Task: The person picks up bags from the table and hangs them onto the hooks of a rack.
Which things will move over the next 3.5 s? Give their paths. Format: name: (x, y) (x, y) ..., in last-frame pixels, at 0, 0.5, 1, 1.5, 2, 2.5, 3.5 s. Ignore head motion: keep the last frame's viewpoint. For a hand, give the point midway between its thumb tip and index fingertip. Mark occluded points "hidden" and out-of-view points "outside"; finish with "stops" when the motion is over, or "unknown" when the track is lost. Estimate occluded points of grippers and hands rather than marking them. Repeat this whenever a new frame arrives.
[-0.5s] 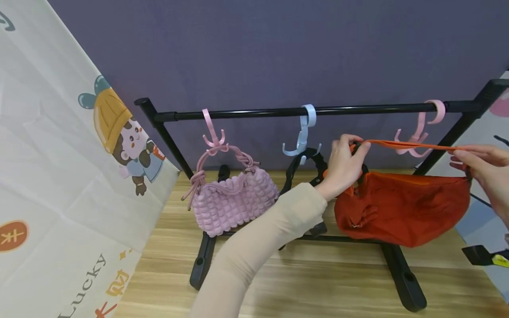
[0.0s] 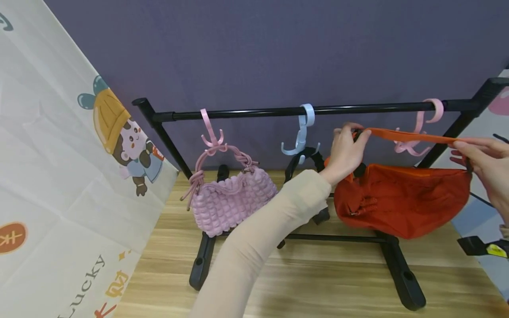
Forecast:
orange-red shoulder bag: (402, 199) (400, 200) (397, 204) (396, 208) (392, 211) (389, 209) (379, 199)
left hand: (372, 128) (372, 131) (372, 139) (373, 147) (375, 158) (378, 164) (363, 163)
right hand: (464, 139) (458, 144) (454, 149) (452, 152) (441, 157) (433, 158) (428, 155)

